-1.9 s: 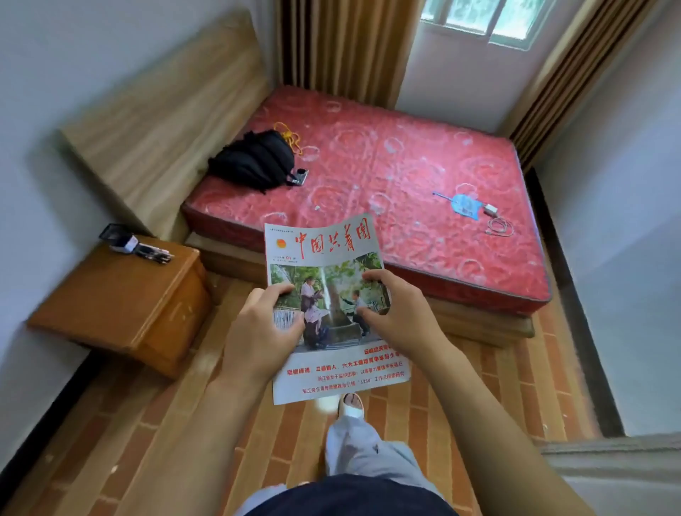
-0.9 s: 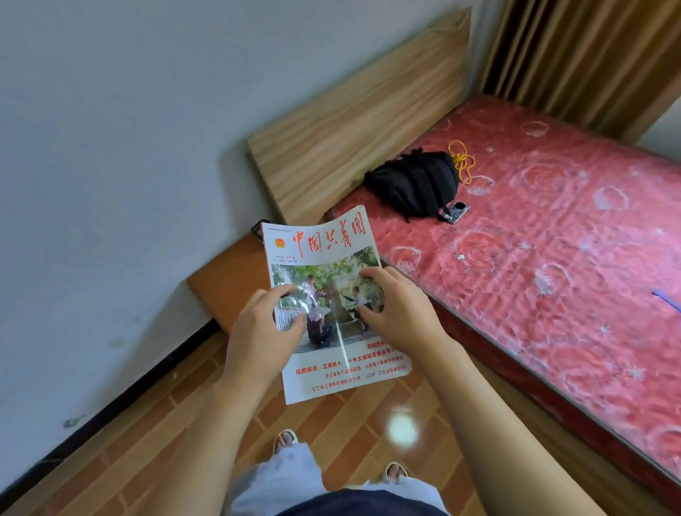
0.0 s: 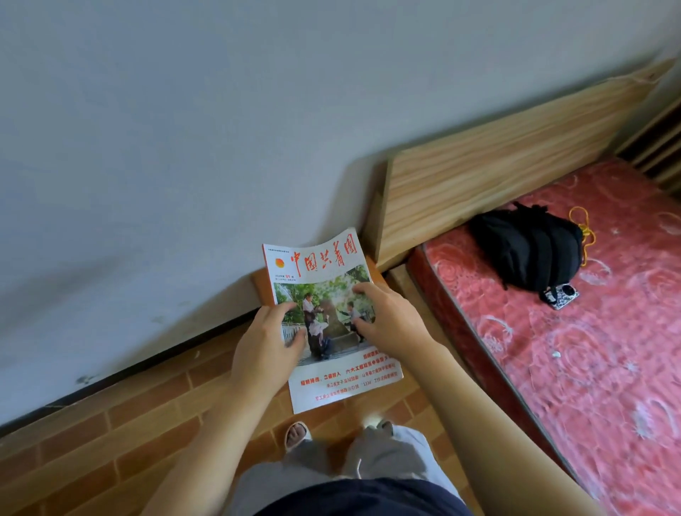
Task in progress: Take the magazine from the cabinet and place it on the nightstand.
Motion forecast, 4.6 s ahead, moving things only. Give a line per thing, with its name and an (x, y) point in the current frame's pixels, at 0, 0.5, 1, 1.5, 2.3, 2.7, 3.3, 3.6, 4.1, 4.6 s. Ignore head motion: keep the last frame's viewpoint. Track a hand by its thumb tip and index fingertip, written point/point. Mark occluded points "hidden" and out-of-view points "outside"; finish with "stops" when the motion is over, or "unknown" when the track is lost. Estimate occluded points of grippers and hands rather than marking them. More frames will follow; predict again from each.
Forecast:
magazine with red title and photo cover: (329, 319) (312, 273) (308, 273) (318, 283) (318, 288) (323, 286) (325, 284) stops
left hand: (306, 332)/(296, 303) (300, 286)/(287, 266) (297, 284)/(289, 268) (307, 298)/(302, 281) (297, 320)/(302, 297) (308, 318)/(312, 298) (312, 316)/(315, 296) (313, 315)/(316, 295) (313, 308)/(313, 291) (318, 278)/(310, 262)
right hand: (354, 313)/(355, 285) (331, 268)/(326, 246) (324, 275)/(319, 258) (336, 286)/(329, 273) (333, 307)/(326, 288) (343, 306)/(332, 288) (344, 304)/(335, 286) (345, 303)/(336, 285) (348, 298)/(341, 281) (354, 277)/(348, 256)

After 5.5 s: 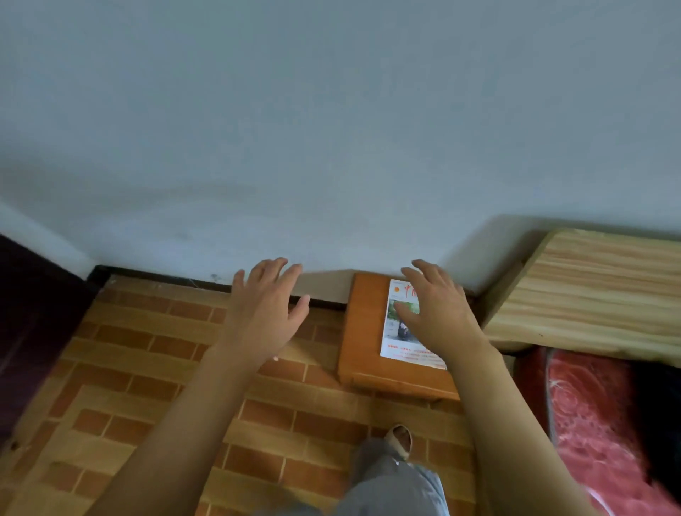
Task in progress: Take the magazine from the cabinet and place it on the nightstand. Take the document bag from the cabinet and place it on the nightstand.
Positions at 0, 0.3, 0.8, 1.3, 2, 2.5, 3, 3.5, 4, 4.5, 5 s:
left hand: (306, 295)/(297, 269) (103, 375)/(100, 335) outside unknown
right hand: (396, 299)/(404, 265) (235, 354)/(245, 307) outside outside unknown

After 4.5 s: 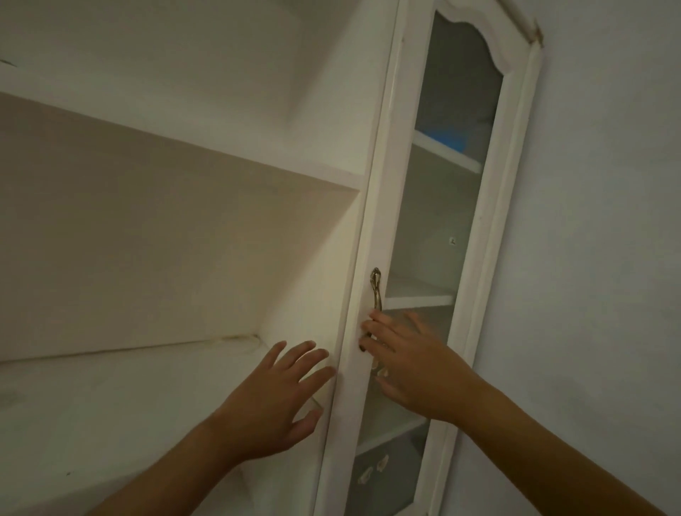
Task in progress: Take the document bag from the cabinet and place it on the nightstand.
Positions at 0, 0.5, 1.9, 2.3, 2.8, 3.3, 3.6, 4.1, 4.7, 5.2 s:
white-framed glass cabinet door: (426, 266) (425, 267) (464, 284) (502, 293) (540, 288) (572, 296) (585, 296) (583, 304) stops
left hand: (323, 411)/(332, 374) (314, 397)/(331, 359) (405, 435)/(425, 385) (462, 464)/(481, 406) (540, 483)/(561, 425) (590, 479)/(607, 435) (618, 472)/(627, 431) (628, 472)/(620, 431) (549, 496)/(538, 454) (419, 501)/(417, 458)
right hand: (379, 381)/(366, 341) (382, 370)/(367, 330) (467, 417)/(445, 366) (506, 442)/(492, 383) (584, 455)/(581, 401) (665, 468)/(657, 413) outside outside outside/(619, 480) (478, 501)/(471, 464)

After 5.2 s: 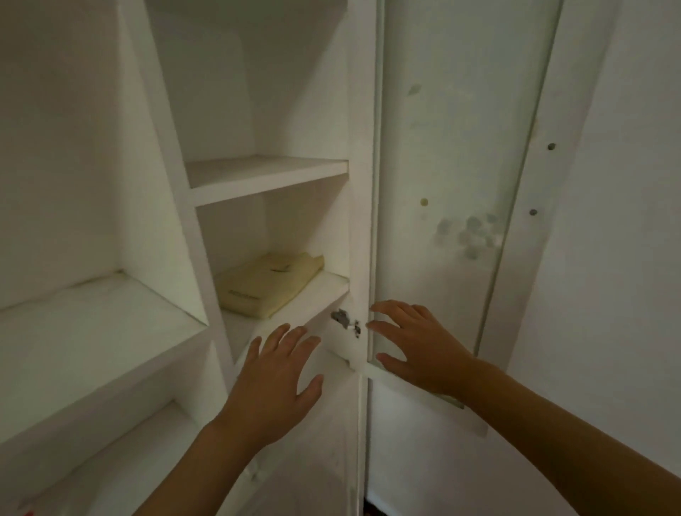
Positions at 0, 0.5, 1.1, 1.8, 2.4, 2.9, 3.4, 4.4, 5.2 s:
pale yellow document bag: (268, 283) (268, 283) (269, 285) (285, 293) (291, 298) (287, 303) (297, 317) (296, 323) (301, 351)
left hand: (321, 373)/(318, 336) (289, 375)/(282, 341) (291, 361)/(276, 335) (288, 339)/(275, 311) (290, 334)/(281, 319) (287, 332)/(280, 319) (291, 328)/(280, 315) (293, 327)/(272, 312) (305, 375)/(288, 349)
right hand: (376, 352)/(369, 323) (307, 331)/(297, 308) (262, 315)/(249, 302) (303, 322)/(293, 314) (316, 304)/(313, 300) (316, 297)/(312, 289) (325, 306)/(318, 297) (321, 314)/(320, 293) (338, 350)/(332, 315)

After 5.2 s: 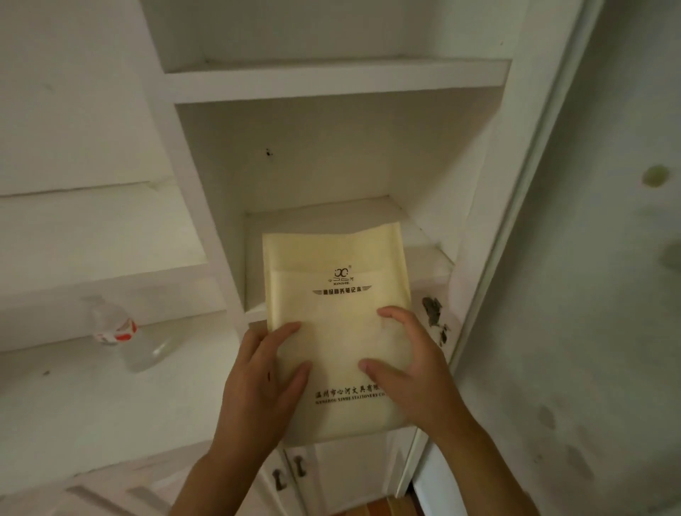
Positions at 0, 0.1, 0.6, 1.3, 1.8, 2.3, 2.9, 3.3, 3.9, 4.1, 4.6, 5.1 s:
pale yellow document bag: (340, 332) (321, 355) outside hidden hidden hidden hidden hidden hidden hidden hidden hidden
left hand: (306, 369)/(297, 328) (285, 396)/(275, 352) outside unknown
right hand: (365, 363)/(381, 312) (349, 386)/(363, 333) outside/(94, 515) unknown

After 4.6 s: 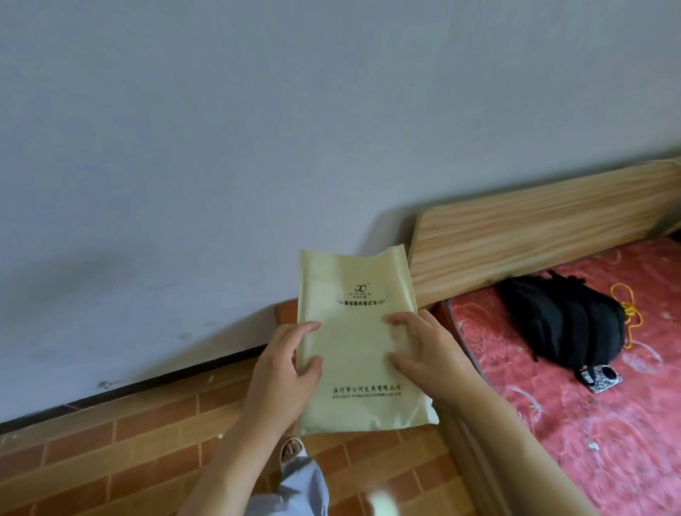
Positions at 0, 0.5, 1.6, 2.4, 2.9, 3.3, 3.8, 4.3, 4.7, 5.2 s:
pale yellow document bag: (360, 340) (324, 302) (342, 324) (348, 326) (348, 326) (348, 324) (348, 324) (348, 324) (348, 324) hidden
left hand: (319, 361)/(321, 325) (292, 311)/(295, 285) (327, 341)/(325, 324) (332, 353)/(330, 334) (341, 358)/(340, 337) (340, 348)/(337, 331) (336, 327)/(329, 312) (275, 330)/(259, 315) (116, 473)/(82, 455) outside
right hand: (393, 355)/(387, 319) (349, 313)/(348, 288) (362, 330)/(355, 315) (377, 330)/(372, 316) (373, 341)/(369, 328) (375, 339)/(373, 324) (373, 311)/(370, 297) (333, 307)/(328, 289) (222, 378)/(213, 348) outside

